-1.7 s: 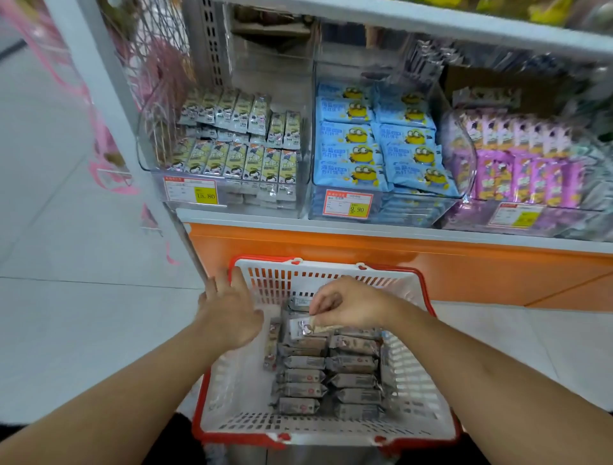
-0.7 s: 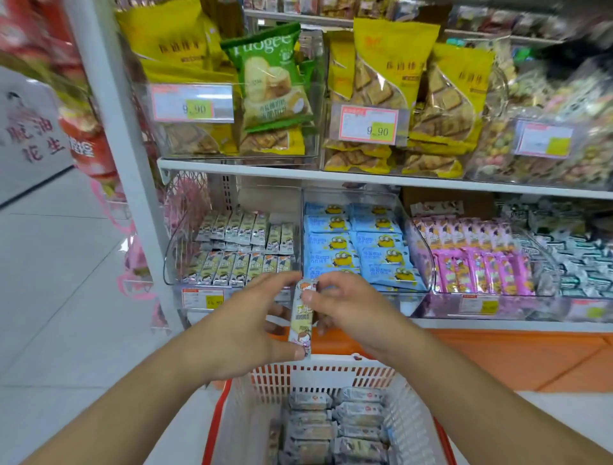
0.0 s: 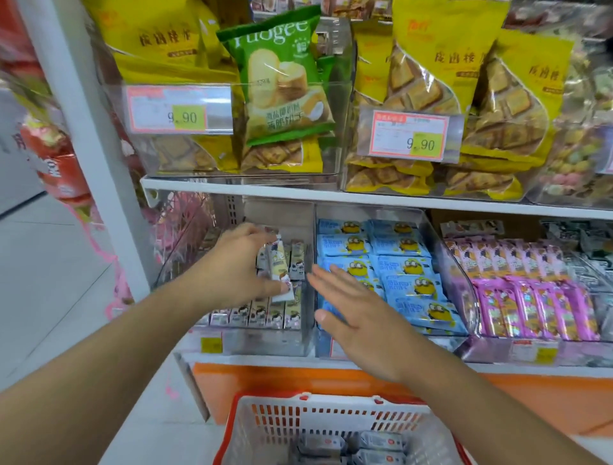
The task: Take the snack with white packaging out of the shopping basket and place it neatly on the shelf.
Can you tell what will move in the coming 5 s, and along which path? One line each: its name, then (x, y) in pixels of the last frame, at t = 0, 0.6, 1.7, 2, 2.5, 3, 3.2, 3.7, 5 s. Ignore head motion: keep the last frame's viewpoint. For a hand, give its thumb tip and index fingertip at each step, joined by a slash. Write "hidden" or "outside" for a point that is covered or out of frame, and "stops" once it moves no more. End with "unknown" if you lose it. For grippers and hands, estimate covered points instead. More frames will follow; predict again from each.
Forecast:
white snack packet: (280, 269) (281, 250) stops
white snack packet: hidden hidden hidden hidden outside outside (330, 460) (306, 359) (296, 251)
left hand: (292, 289)/(277, 235) (290, 259)/(290, 225) outside/(238, 424) outside/(223, 429) outside/(224, 430) outside/(290, 441) outside/(345, 432) (314, 415)/(321, 312) (301, 265)/(296, 231)
right hand: (316, 307)/(308, 267) (318, 312)/(305, 271) (337, 439)/(332, 418) outside outside outside/(323, 444) (330, 440)/(324, 394) (307, 342)/(317, 331) (321, 316)/(303, 271)

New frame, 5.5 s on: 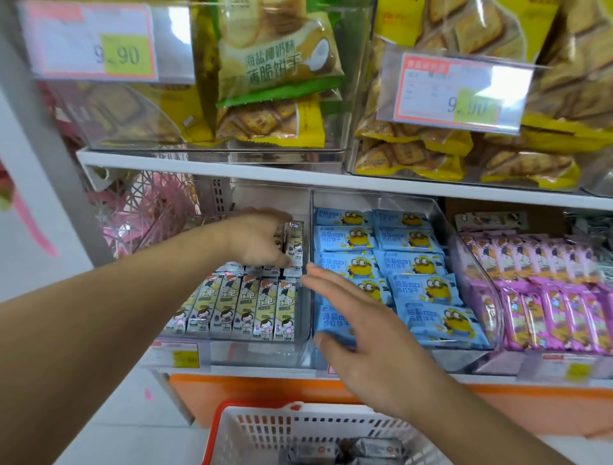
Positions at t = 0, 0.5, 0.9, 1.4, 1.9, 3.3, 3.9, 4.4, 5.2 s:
white snack packet: hidden hidden hidden outside outside (166, 291) (161, 287) stops
left hand: (293, 262)/(289, 213) (272, 371)/(274, 337) outside/(190, 449) outside/(192, 454) (269, 448)/(243, 449) (104, 330)/(131, 315) (125, 323)/(143, 317) outside/(200, 457) outside/(194, 453)
right hand: (317, 331)/(299, 275) (325, 374)/(313, 341) outside outside outside (146, 309)/(169, 261) (147, 315)/(164, 261) outside outside

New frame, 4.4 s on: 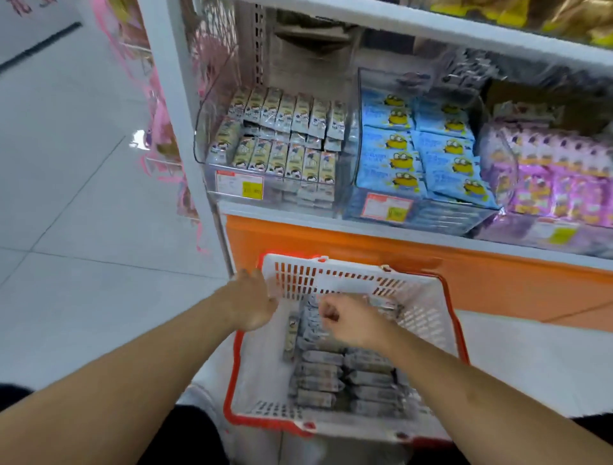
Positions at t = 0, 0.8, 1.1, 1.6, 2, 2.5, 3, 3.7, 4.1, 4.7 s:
white snack packet: hidden (313, 332) (307, 272) (321, 213) (287, 159) (241, 146) stops
left hand: (277, 292)/(255, 273) (285, 312)/(246, 278) (311, 256)/(307, 268) (327, 232)/(312, 222) (264, 147)/(266, 163) (223, 142)/(222, 170) (256, 166)/(249, 185) (291, 319)/(250, 271) (292, 321)/(251, 272) (332, 284)/(311, 293)
right hand: (325, 319)/(322, 320) (323, 335)/(316, 330) (323, 276)/(307, 255) (310, 240)/(322, 179) (272, 177)/(289, 124) (226, 154)/(238, 118) (269, 168)/(271, 150) (332, 367)/(330, 345) (330, 368)/(335, 352) (331, 302)/(319, 286)

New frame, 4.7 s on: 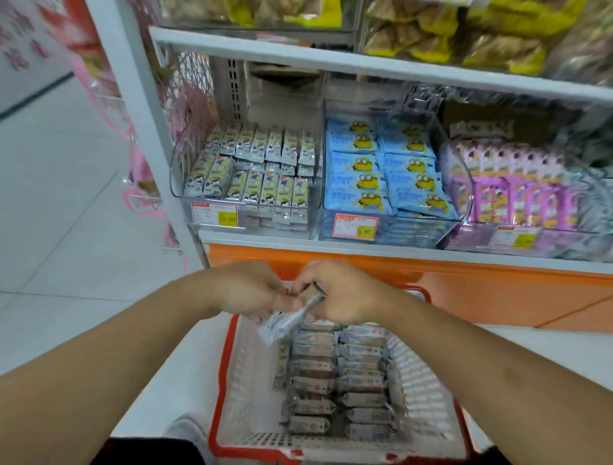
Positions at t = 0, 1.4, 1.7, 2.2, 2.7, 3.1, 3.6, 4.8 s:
white snack packet: (292, 315) (253, 173) (233, 178) stops
white snack packet: hidden hidden hidden hidden hidden hidden (309, 316) (251, 178)
left hand: (304, 303)/(287, 314) (212, 187)/(215, 193) (210, 181)/(201, 215) (236, 190)/(235, 206) (267, 348)/(236, 297) (274, 347)/(237, 294) (308, 291)/(291, 305) (230, 220)/(220, 183)
right hand: (307, 321)/(294, 306) (239, 181)/(263, 133) (226, 189)/(235, 158) (255, 188)/(253, 177) (313, 385)/(314, 380) (316, 398)/(317, 390) (323, 316)/(309, 304) (234, 188)/(245, 146)

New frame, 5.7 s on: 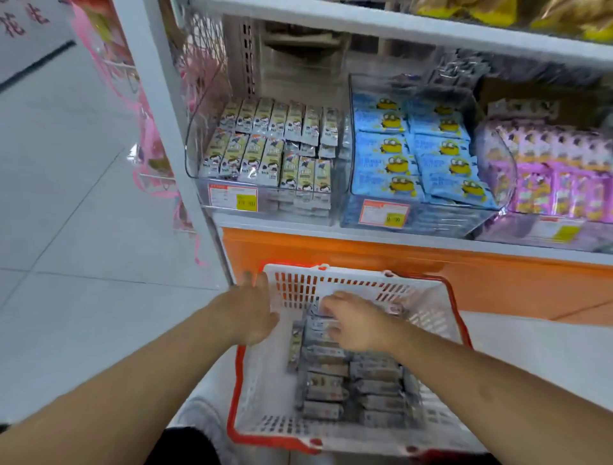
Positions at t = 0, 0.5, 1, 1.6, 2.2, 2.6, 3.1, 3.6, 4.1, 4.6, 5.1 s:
white snack packet: (296, 346) (293, 355) (284, 328) (346, 229) (306, 161) (287, 162) stops
white snack packet: hidden hidden hidden hidden hidden hidden hidden hidden hidden (353, 354) (358, 252)
left hand: (279, 310)/(262, 272) (283, 328)/(250, 283) (286, 320)/(250, 283) (347, 207)/(340, 233) (261, 154)/(266, 160) (242, 181)/(241, 177) (275, 195)/(276, 189) (283, 343)/(260, 284) (288, 348)/(267, 287) (274, 341)/(268, 284) (375, 265)/(373, 259)
right hand: (329, 326)/(325, 315) (297, 357)/(287, 336) (288, 332)/(295, 328) (333, 251)/(351, 220) (289, 177)/(300, 114) (277, 175)/(285, 135) (294, 172)/(294, 172) (389, 340)/(386, 337) (391, 342)/(389, 314) (379, 362)/(375, 351) (375, 256)/(366, 206)

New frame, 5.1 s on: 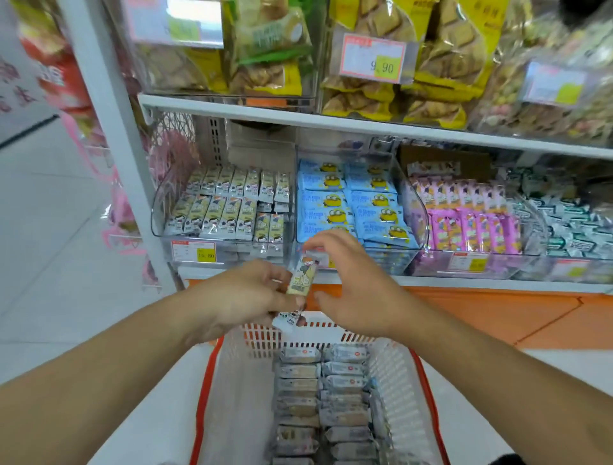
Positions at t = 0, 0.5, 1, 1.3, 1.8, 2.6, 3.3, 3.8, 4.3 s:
white snack packet: (297, 291) (283, 245) (267, 226) (264, 210) (261, 225) (262, 218) stops
white snack packet: hidden hidden hidden hidden hidden hidden (339, 351) (294, 314) (280, 228)
left hand: (308, 301)/(308, 296) (291, 252)/(296, 253) (269, 242)/(273, 184) (269, 230)/(272, 179) (262, 235)/(268, 194) (253, 334)/(237, 309) (254, 373)/(215, 327) (302, 307)/(299, 307) (289, 256)/(286, 190)
right hand: (311, 294)/(301, 253) (271, 273)/(282, 214) (260, 245)/(266, 185) (287, 226)/(289, 178) (286, 234)/(289, 187) (335, 335)/(334, 328) (325, 353)/(353, 340) (299, 345)/(284, 274) (272, 259)/(283, 190)

